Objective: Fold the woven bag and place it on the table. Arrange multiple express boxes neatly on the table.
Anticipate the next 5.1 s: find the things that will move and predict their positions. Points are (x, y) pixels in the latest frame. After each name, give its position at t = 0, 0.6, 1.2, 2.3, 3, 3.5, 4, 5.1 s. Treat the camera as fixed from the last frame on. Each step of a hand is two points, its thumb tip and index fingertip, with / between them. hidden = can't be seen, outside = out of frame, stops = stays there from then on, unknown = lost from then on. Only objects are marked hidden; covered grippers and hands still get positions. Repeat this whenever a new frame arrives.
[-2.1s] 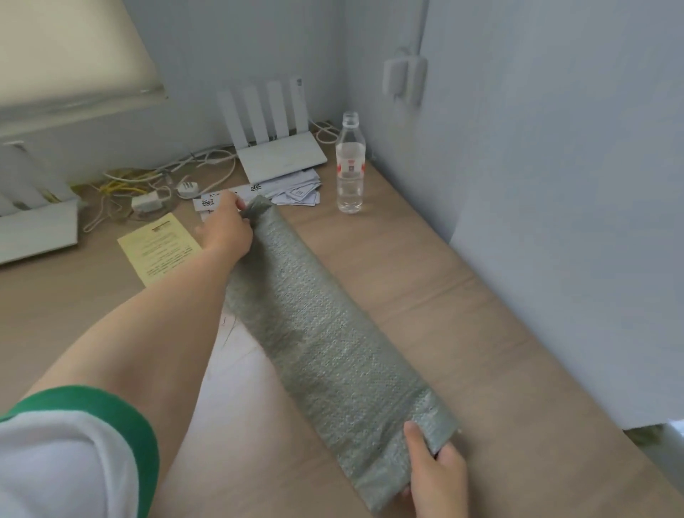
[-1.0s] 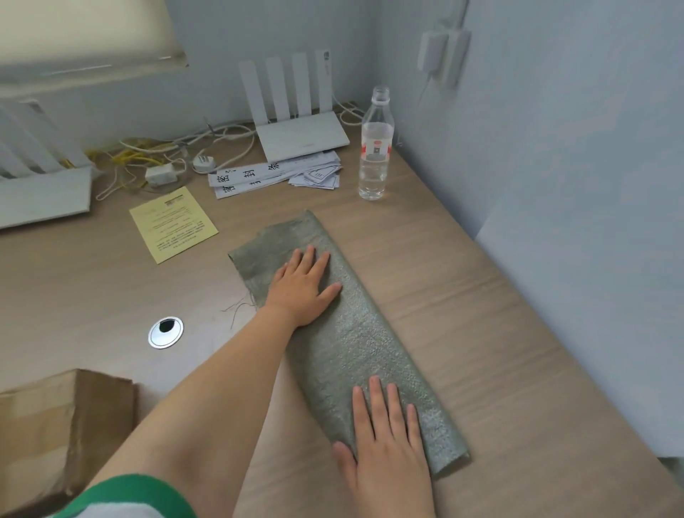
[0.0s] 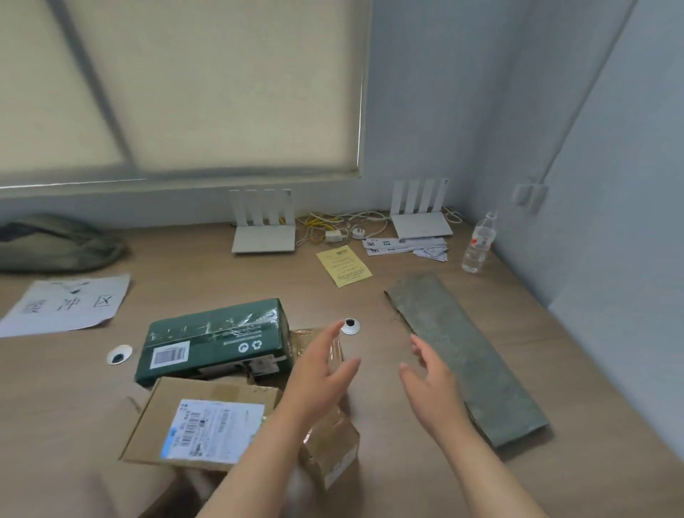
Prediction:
flat brown box with blue-white label: (203, 423) (203, 423) (202, 432) (159, 359) (285, 341) (392, 327) (389, 343) (380, 353)
left hand: (355, 357)/(344, 319) (97, 415)/(106, 371) (138, 426)/(133, 410) (161, 331)/(166, 317) (271, 324)/(264, 306) (368, 328)/(363, 317) (374, 362)/(382, 347) (356, 362)/(344, 350)
right hand: (403, 367)/(410, 337) (225, 397)/(237, 349) (253, 407)/(260, 370) (208, 350)/(211, 341) (330, 336)/(315, 337) (414, 335)/(405, 343) (406, 353)/(418, 360) (374, 356)/(374, 349)

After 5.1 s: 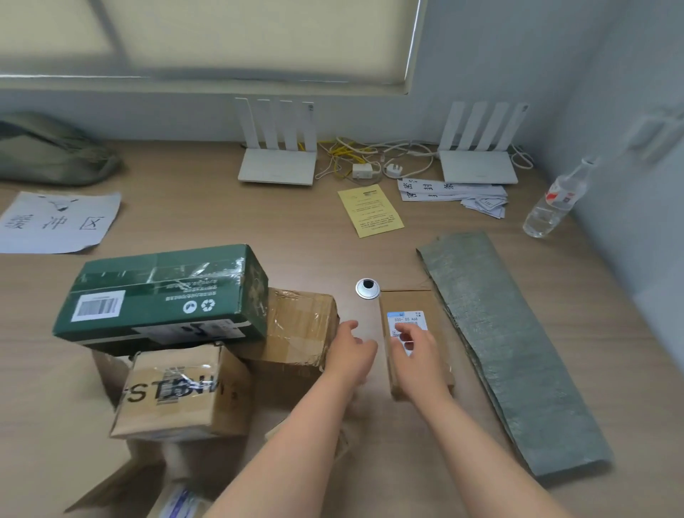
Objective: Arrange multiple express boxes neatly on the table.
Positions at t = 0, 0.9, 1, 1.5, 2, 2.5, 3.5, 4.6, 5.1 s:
small brown box with handwritten Chinese on label: (278, 433) (309, 462) (310, 467) (274, 452) (282, 380) (334, 390) (384, 420) (440, 436) (442, 429)
left hand: (369, 343)/(356, 322) outside/(295, 454) outside/(297, 453) (253, 420)/(246, 384) (228, 337)/(247, 341) (280, 447)/(289, 373) (356, 401)/(349, 372) (439, 428)/(444, 409) (447, 416)/(420, 390)
right hand: (393, 339)/(394, 327) (319, 433)/(314, 424) (317, 439)/(311, 429) (288, 411)/(272, 396) (271, 434)/(284, 378) (382, 351)/(378, 345) (420, 424)/(409, 402) (467, 433)/(456, 416) (465, 419)/(460, 405)

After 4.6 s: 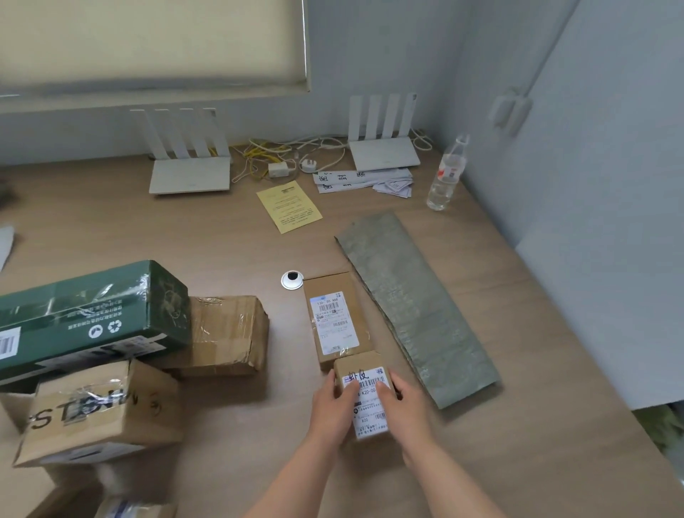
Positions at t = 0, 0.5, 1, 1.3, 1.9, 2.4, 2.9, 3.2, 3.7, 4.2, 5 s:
brown box marked 040563: (98, 413) (98, 413) (98, 413) (98, 413) (104, 415) (108, 423) (91, 430) (65, 418) (111, 401) (257, 415) (312, 423)
left hand: (356, 387)/(359, 371) (358, 375)/(341, 361) (267, 380)/(260, 355) (176, 379)/(171, 347) outside (26, 463)/(12, 434) outside outside (4, 421)/(20, 359) (211, 428)/(211, 382) (286, 419)/(271, 393)
right hand: (379, 386)/(369, 374) (377, 375)/(373, 364) (306, 357)/(304, 339) (208, 372)/(203, 352) (105, 416)/(117, 384) (111, 440)/(124, 390) (62, 404)/(81, 378) (13, 414)/(43, 366) (54, 409)/(106, 344) (257, 408)/(265, 385) (320, 464)/(330, 447)

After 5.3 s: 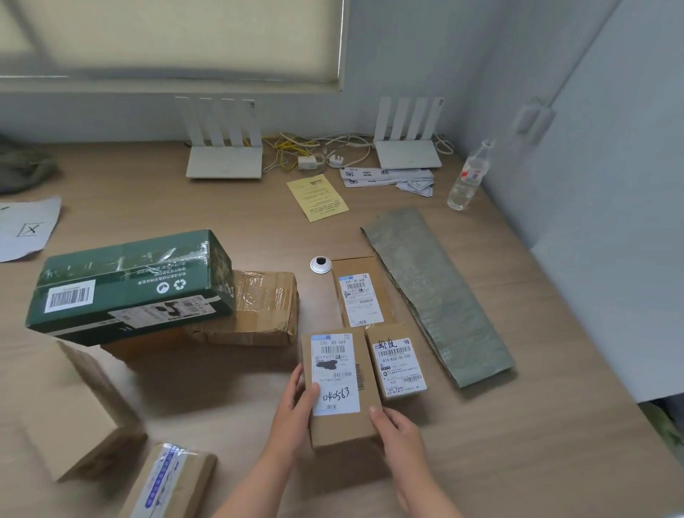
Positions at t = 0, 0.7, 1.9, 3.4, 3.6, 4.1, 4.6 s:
dark green box: (133, 286) (133, 286) (133, 286) (79, 285) (64, 289) (74, 324) (175, 281)
left hand: (318, 388)/(307, 366) (308, 390)/(294, 364) (16, 340)/(4, 321) outside outside outside (72, 366)/(136, 327)
right hand: (368, 414)/(363, 413) (391, 397)/(396, 385) (194, 298)/(214, 272) (124, 286)/(157, 259) (117, 289)/(145, 263) (118, 287)/(143, 271) (167, 260)/(225, 226)

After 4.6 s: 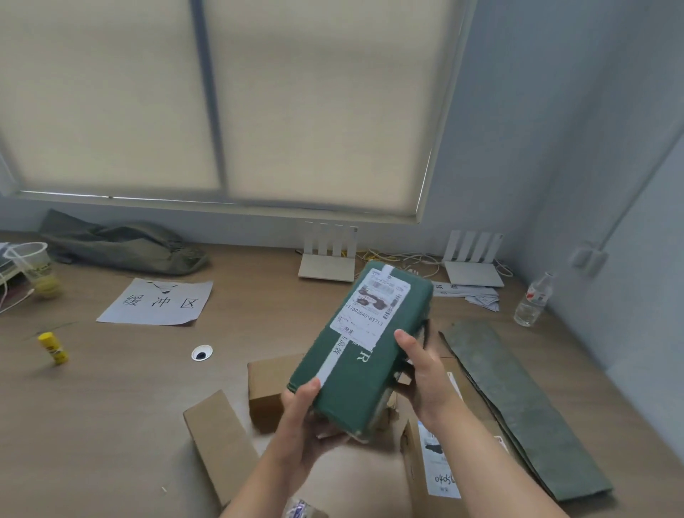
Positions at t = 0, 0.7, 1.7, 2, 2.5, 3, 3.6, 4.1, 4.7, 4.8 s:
dark green box: (361, 348) (404, 375) (374, 495) (375, 494) (392, 494) (390, 483) stops
worn taped cardboard box marked 7786: (353, 396) (353, 396) (353, 396) (353, 396) (353, 396) (353, 396) (355, 380) (358, 357) (355, 349) (354, 350)
left hand: (327, 389)/(327, 377) (381, 366)/(361, 333) (360, 492)/(360, 465) (365, 483)/(359, 460) (377, 474)/(359, 452) (332, 407)/(321, 389) (328, 401)/(332, 383) (325, 361)/(323, 357) (310, 342)/(308, 326) (309, 342)/(306, 326)
right hand: (390, 332)/(397, 317) (427, 357)/(404, 349) (394, 480)/(396, 447) (400, 478)/(405, 452) (414, 474)/(415, 450) (407, 407)/(407, 389) (386, 387)/(382, 383) (399, 350)/(399, 347) (390, 340)/(400, 335) (389, 344)/(390, 334)

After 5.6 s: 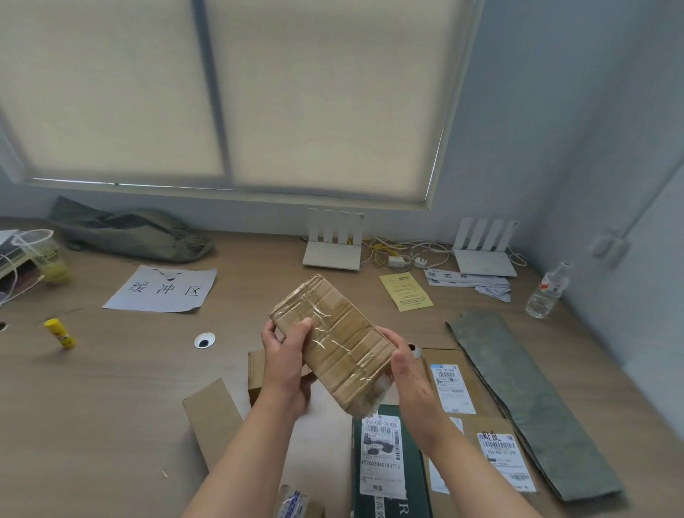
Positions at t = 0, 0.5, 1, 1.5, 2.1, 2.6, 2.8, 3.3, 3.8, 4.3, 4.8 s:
worn taped cardboard box marked 7786: (336, 344) (339, 357) (341, 362) (334, 338) (363, 323) (369, 335) (358, 336) (377, 315) (399, 335) (403, 361) (412, 371)
left hand: (309, 321)/(291, 317) (309, 327)/(295, 313) (335, 350)/(284, 311) (313, 337)/(256, 325) (340, 364)/(299, 329) (333, 352)/(324, 343) (323, 337)/(326, 326) (349, 308)/(355, 300) (377, 326)/(385, 321) (389, 359)/(393, 351) (404, 374)/(397, 367)
right hand: (390, 346)/(373, 333) (358, 371)/(372, 336) (356, 363)/(370, 327) (366, 354)/(364, 352) (392, 331)/(407, 317) (391, 328)/(387, 317) (385, 323)/(375, 321) (410, 311)/(407, 293) (424, 332)/(419, 313) (424, 359)/(422, 342) (433, 366)/(431, 347)

